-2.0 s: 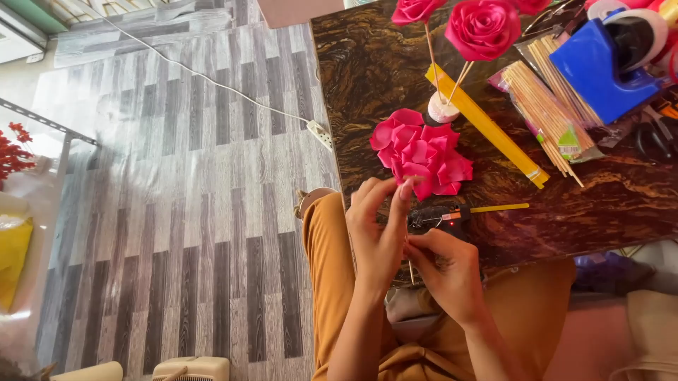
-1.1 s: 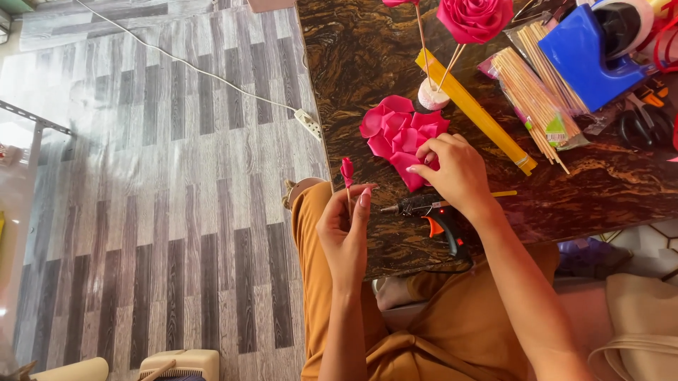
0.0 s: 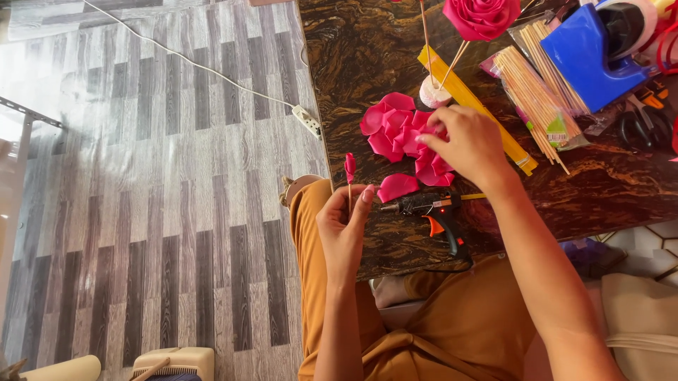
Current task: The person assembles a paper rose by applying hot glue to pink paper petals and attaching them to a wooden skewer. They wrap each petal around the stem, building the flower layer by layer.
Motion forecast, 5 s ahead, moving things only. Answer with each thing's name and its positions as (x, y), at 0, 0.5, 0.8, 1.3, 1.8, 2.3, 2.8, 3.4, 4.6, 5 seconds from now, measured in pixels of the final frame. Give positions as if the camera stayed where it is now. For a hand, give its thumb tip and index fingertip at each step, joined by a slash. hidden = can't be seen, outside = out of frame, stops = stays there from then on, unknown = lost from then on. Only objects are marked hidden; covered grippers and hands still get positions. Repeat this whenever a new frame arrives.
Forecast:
wooden skewer with pink rosebud: (350, 174) (381, 176) (377, 182) (383, 178) (364, 159) (361, 140) (389, 143) (396, 139) (385, 138) (395, 142)
black hot glue gun: (432, 205) (432, 205) (432, 205) (432, 205) (435, 207) (473, 196) (487, 176) (475, 166) (470, 172) (467, 169)
pink petal: (429, 132) (406, 172) (402, 180) (419, 198) (399, 175) (386, 162) (403, 168) stops
left hand: (373, 190)/(373, 189) (401, 189)/(404, 179) (397, 199)/(405, 198) (404, 199)/(407, 199) (383, 178)/(389, 181) (375, 163)/(376, 159) (391, 165)/(392, 163) (391, 163)/(394, 160) (379, 160)/(384, 157) (387, 165)/(390, 162)
right hand: (424, 141)/(427, 131) (421, 168)/(421, 168) (397, 206)/(401, 206) (430, 187)/(430, 186) (422, 228)/(462, 226) (461, 216)/(484, 208) (475, 193)/(496, 188) (468, 180)/(492, 188) (468, 189)/(490, 185) (467, 186)/(488, 183)

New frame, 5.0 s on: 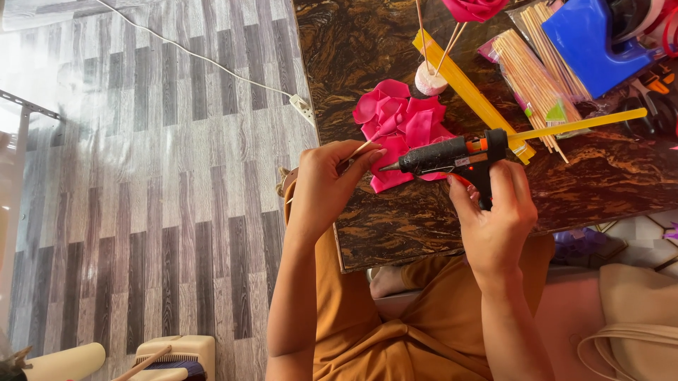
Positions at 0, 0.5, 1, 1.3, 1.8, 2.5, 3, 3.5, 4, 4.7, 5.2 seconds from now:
wooden skewer with pink rosebud: (383, 129) (372, 126) (367, 134) (368, 137) (363, 138) (363, 139) (357, 138) (349, 137) (324, 129) (359, 178) (373, 170)
black hot glue gun: (458, 157) (459, 161) (474, 155) (478, 153) (485, 147) (492, 141) (491, 144) (488, 155) (433, 200) (441, 192) (441, 192)
pink petal: (390, 151) (384, 151) (384, 163) (384, 165) (383, 166) (387, 169) (383, 167) (380, 167) (377, 182) (426, 237) (444, 261)
left hand: (375, 153)/(379, 150) (370, 151)/(374, 146) (369, 157)/(375, 153) (368, 161)/(376, 156) (367, 163)/(374, 152) (370, 162)/(380, 154) (365, 162)/(374, 153) (361, 163)/(370, 155) (365, 168)/(354, 158) (404, 224)/(383, 206) (404, 224)/(399, 202)
right hand: (459, 174)/(481, 171) (460, 177)/(481, 176) (471, 172)/(493, 173) (475, 171)/(498, 173) (477, 166)/(500, 169) (481, 163)/(501, 166) (480, 168)/(499, 168) (469, 175)/(490, 185) (425, 222)/(457, 204) (431, 236)/(414, 208) (456, 255)/(439, 253)

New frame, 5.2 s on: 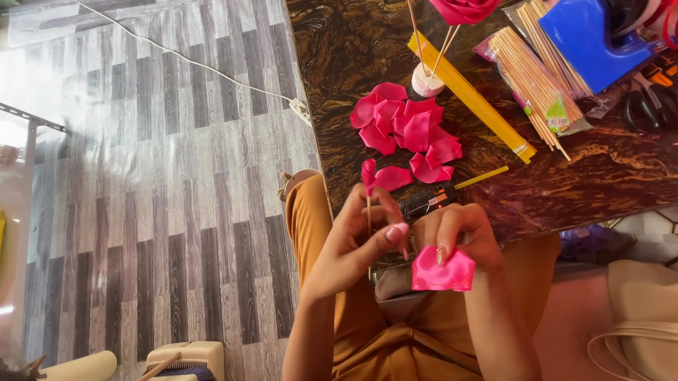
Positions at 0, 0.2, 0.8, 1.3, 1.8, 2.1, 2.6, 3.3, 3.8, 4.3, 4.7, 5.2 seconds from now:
wooden skewer with pink rosebud: (369, 180) (366, 180) (404, 231) (440, 263) (445, 276) (450, 283) (444, 295) (455, 317) (460, 308) (459, 300) (459, 300) (457, 312)
pink petal: (443, 270) (453, 255) (435, 258) (436, 277) (439, 280) (441, 283) (441, 296) (454, 312) (459, 310) (456, 306) (455, 306) (454, 319)
left hand: (402, 233)/(397, 210) (371, 206)/(395, 208) (407, 241)/(414, 246) (423, 275)/(429, 257) (425, 260)/(428, 259) (430, 264)/(431, 266) (440, 278)/(437, 275) (437, 299)/(439, 277) (435, 300)/(421, 274) (435, 288)/(415, 269) (434, 286)/(414, 271) (435, 293)/(416, 283)
right hand: (454, 264)/(439, 261) (471, 256)/(458, 244) (451, 280)/(450, 268) (455, 292)/(458, 288) (459, 291)/(459, 287) (463, 301)/(459, 299) (462, 346)/(484, 342) (495, 349)/(477, 299) (510, 320)/(474, 283) (495, 298)/(467, 276) (491, 298)/(469, 285) (491, 314)/(464, 298)

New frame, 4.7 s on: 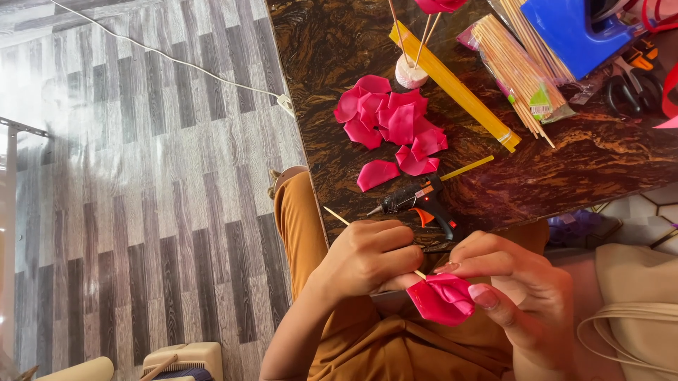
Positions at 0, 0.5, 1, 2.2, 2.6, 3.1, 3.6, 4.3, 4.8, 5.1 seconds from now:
wooden skewer with pink rosebud: (445, 293) (442, 306) (449, 320) (461, 316) (437, 285) (408, 249) (400, 226) (398, 221) (415, 233) (412, 235)
pink petal: (441, 300) (439, 313) (447, 324) (464, 322) (437, 289) (406, 250) (397, 227) hidden hidden hidden
left hand: (418, 281)/(400, 265) (419, 288)/(403, 277) (416, 303)/(426, 293) (444, 308)/(432, 289) (422, 268)/(420, 262) (390, 239)/(399, 232) (383, 230)/(389, 219) (382, 206)/(389, 208) (405, 220)/(396, 228) (395, 233)/(399, 224)
right hand: (475, 290)/(454, 278) (475, 307)/(449, 292) (511, 330)/(448, 309) (637, 326)/(521, 309) (408, 318)/(448, 258) (390, 256)/(401, 237) (375, 233)/(398, 220) (381, 216)/(385, 217) (389, 235)/(376, 233) (394, 246)/(388, 229)

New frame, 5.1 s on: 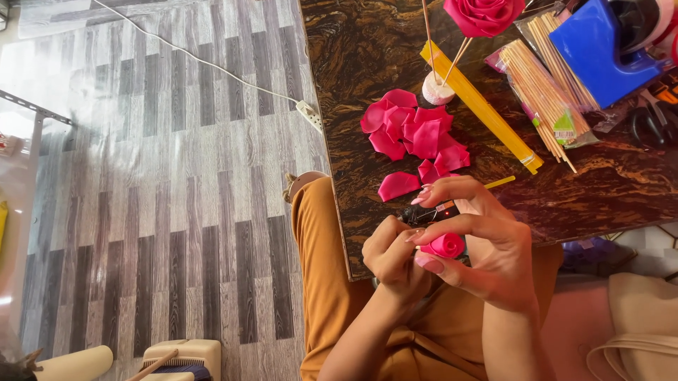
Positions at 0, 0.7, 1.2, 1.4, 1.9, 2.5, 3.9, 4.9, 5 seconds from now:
wooden skewer with pink rosebud: (442, 247) (435, 225) (437, 205) (437, 202) (443, 205) (449, 197) (361, 230) (366, 227) (363, 224)
left hand: (424, 244)/(425, 235) (422, 225)/(427, 223) (426, 216)/(422, 206) (425, 218)/(424, 205) (431, 225)/(436, 218) (350, 216)/(315, 184) (389, 236)/(393, 233) (419, 244)/(386, 268) (416, 243)/(401, 263)
right hand: (425, 256)/(420, 239) (420, 234)/(424, 225) (430, 213)/(432, 209) (428, 212)/(431, 207) (433, 215)/(442, 215) (443, 201)/(450, 192) (467, 171)/(461, 161) (476, 157)/(489, 157) (470, 171)/(479, 170)

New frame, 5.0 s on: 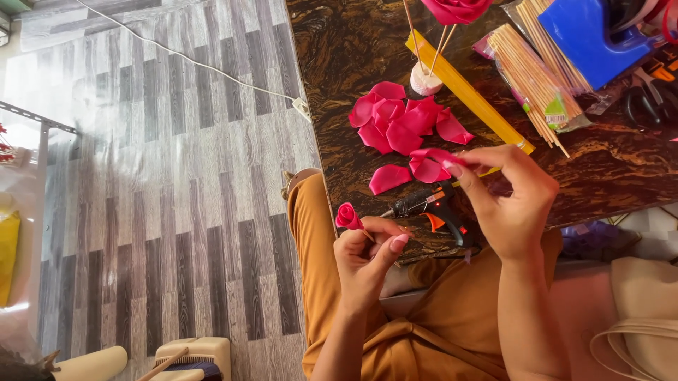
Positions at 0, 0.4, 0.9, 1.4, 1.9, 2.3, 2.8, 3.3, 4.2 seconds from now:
wooden skewer with pink rosebud: (350, 219) (347, 216) (340, 219) (346, 217) (309, 198) (303, 181) (330, 166) stops
black hot glue gun: (429, 202) (429, 202) (429, 202) (429, 202) (431, 204) (433, 206) (483, 194) (475, 185) (462, 179)
pink petal: (434, 157) (430, 178) (404, 201) (407, 189) (375, 186) (369, 177) (394, 177) (394, 183) (386, 184)
left hand: (402, 236)/(388, 256) (371, 235)/(373, 242) (391, 223)/(399, 222) (397, 226)/(397, 210) (352, 204)/(359, 198) (346, 193)/(354, 185) (368, 185)/(379, 182) (371, 185)/(377, 193) (368, 184)/(374, 192)
right hand: (453, 161)/(461, 159) (447, 184)/(456, 179) (424, 218)/(429, 212) (405, 223)/(401, 208) (430, 226)/(461, 213) (430, 226)/(459, 209) (466, 212)/(487, 206) (468, 203)/(495, 210) (456, 196)/(485, 205)

